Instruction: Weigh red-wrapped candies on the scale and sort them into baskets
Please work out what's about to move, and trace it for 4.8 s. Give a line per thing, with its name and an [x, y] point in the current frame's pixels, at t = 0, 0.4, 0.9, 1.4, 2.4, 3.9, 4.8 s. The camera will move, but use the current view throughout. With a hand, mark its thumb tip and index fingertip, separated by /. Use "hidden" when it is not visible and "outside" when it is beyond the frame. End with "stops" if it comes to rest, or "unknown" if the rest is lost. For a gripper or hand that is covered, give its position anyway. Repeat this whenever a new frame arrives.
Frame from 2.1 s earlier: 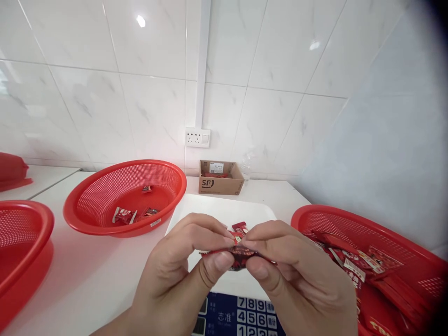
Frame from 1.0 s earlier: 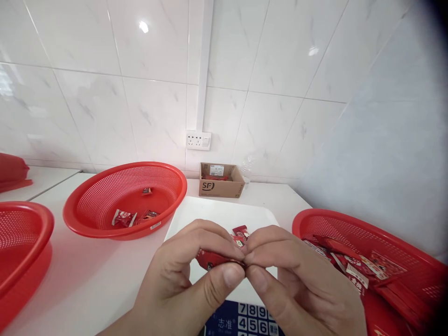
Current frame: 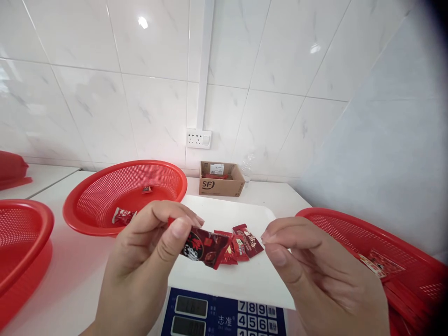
dark red candy packet with black label: [199, 245] [219, 258] [233, 249] [242, 264] [253, 255] [233, 238] [224, 237]
left hand: [184, 220]/[190, 229] [232, 248]/[234, 263] [244, 252]/[241, 258] [242, 251]/[240, 280] [257, 267]/[260, 284] [224, 230]/[229, 253] [218, 225]/[219, 235]
right hand: [266, 241]/[268, 256] [235, 259]/[232, 264] [247, 252]/[246, 256] [251, 241]/[249, 265] [262, 234]/[268, 268] [233, 252]/[230, 254] [247, 241]/[243, 261]

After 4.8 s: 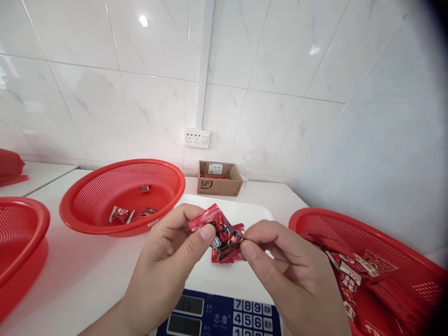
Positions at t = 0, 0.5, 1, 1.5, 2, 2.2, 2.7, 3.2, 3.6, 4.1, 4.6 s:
dark red candy packet with black label: [220, 234] [224, 250] [226, 247] [225, 256] [215, 257] [212, 256] [230, 261] [235, 253] [231, 248] [228, 227] [219, 220]
left hand: [214, 222]/[214, 232] [218, 232]/[229, 247] [219, 237]/[229, 248] [237, 261]/[244, 253] [230, 257]/[237, 263] [229, 253]/[235, 263] [226, 241]/[249, 251] [214, 237]/[230, 240] [236, 256]/[235, 243] [223, 226]/[225, 221] [210, 206]/[208, 196]
right hand: [242, 238]/[238, 258] [245, 250]/[243, 269] [235, 249]/[242, 251] [241, 254]/[246, 261] [238, 262]/[242, 261] [237, 254]/[242, 260] [247, 251]/[250, 257] [258, 242]/[265, 248] [252, 240]/[259, 250] [241, 220]/[241, 228] [237, 217]/[235, 221]

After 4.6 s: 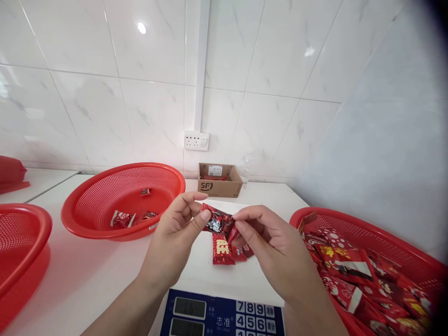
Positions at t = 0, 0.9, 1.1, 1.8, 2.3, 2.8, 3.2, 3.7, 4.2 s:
dark red candy packet with black label: [219, 222] [224, 225] [228, 224] [232, 230] [237, 243] [232, 242] [232, 242] [227, 244] [233, 241]
left hand: [209, 208]/[207, 198] [219, 216]/[219, 232] [224, 220]/[221, 233] [224, 226]/[227, 235] [233, 243]/[233, 244] [225, 242]/[231, 248] [224, 240]/[226, 242] [229, 247]/[232, 252] [226, 241]/[231, 242]
right hand: [236, 218]/[234, 222] [230, 222]/[229, 230] [233, 218]/[234, 232] [238, 218]/[233, 225] [242, 235]/[235, 244] [237, 244]/[237, 245] [243, 238]/[238, 241] [235, 245]/[230, 247] [240, 238]/[235, 240]

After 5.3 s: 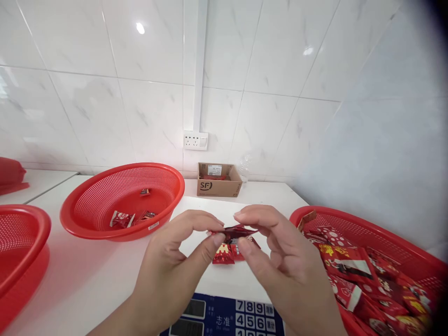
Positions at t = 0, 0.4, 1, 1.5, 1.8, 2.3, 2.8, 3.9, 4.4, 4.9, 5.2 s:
dark red candy packet with black label: [234, 232] [231, 243] [230, 242] [226, 240] [227, 239] [226, 245] [228, 241] [233, 247] [232, 236] [233, 243] [231, 239]
left hand: [218, 233]/[226, 233] [218, 239]/[231, 244] [222, 240]/[229, 247] [214, 227]/[213, 235] [219, 230]/[216, 232] [224, 238]/[224, 243] [216, 218]/[232, 229] [220, 240]/[225, 235] [221, 230]/[227, 232] [222, 237]/[231, 238] [215, 234]/[222, 238]
right hand: [240, 237]/[236, 223] [241, 236]/[229, 241] [241, 237]/[236, 243] [247, 226]/[242, 224] [238, 231]/[236, 241] [235, 242]/[234, 249] [240, 229]/[242, 238] [243, 238]/[244, 243] [229, 238]/[231, 232] [235, 237]/[234, 233] [236, 234]/[241, 231]

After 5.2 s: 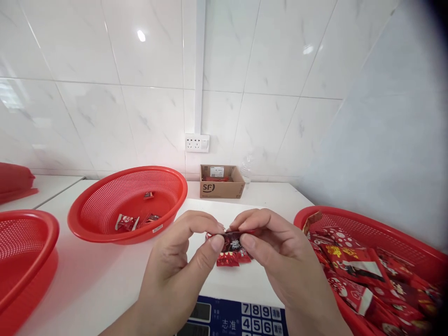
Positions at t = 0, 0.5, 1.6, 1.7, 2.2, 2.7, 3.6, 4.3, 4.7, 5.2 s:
dark red candy packet with black label: [233, 241] [231, 241] [234, 239] [233, 240] [230, 242] [232, 243] [226, 239] [222, 235] [225, 235] [222, 225]
left hand: [218, 236]/[224, 240] [225, 239]/[228, 242] [219, 239]/[234, 238] [219, 240]/[233, 239] [219, 234]/[227, 239] [233, 243]/[231, 239] [212, 225]/[220, 232] [218, 226]/[218, 216] [212, 221]/[209, 188] [209, 219]/[229, 225]
right hand: [238, 235]/[243, 232] [236, 239]/[236, 241] [230, 243]/[229, 238] [232, 244]/[232, 244] [237, 240]/[236, 239] [239, 235]/[240, 242] [233, 228]/[233, 236] [227, 228]/[225, 256] [235, 227]/[223, 251] [213, 247]/[213, 261]

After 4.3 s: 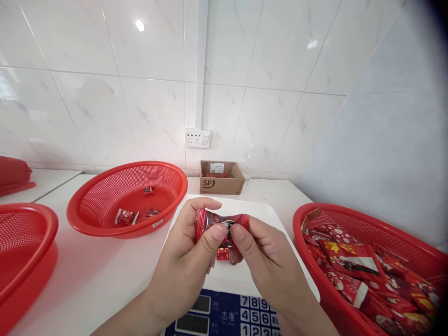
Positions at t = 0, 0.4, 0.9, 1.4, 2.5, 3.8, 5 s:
dark red candy packet with black label: [225, 230] [229, 229] [225, 220] [231, 228] [232, 233] [237, 236] [234, 229]
left hand: [222, 220]/[221, 210] [216, 215]/[212, 183] [212, 214]/[232, 220] [219, 217]/[213, 244] [222, 221]/[218, 249] [225, 231]/[231, 241] [226, 227]/[229, 232]
right hand: [231, 222]/[228, 250] [239, 221]/[226, 246] [216, 242]/[215, 256] [236, 218]/[245, 253] [229, 223]/[224, 246] [248, 225]/[239, 229] [233, 229]/[235, 229]

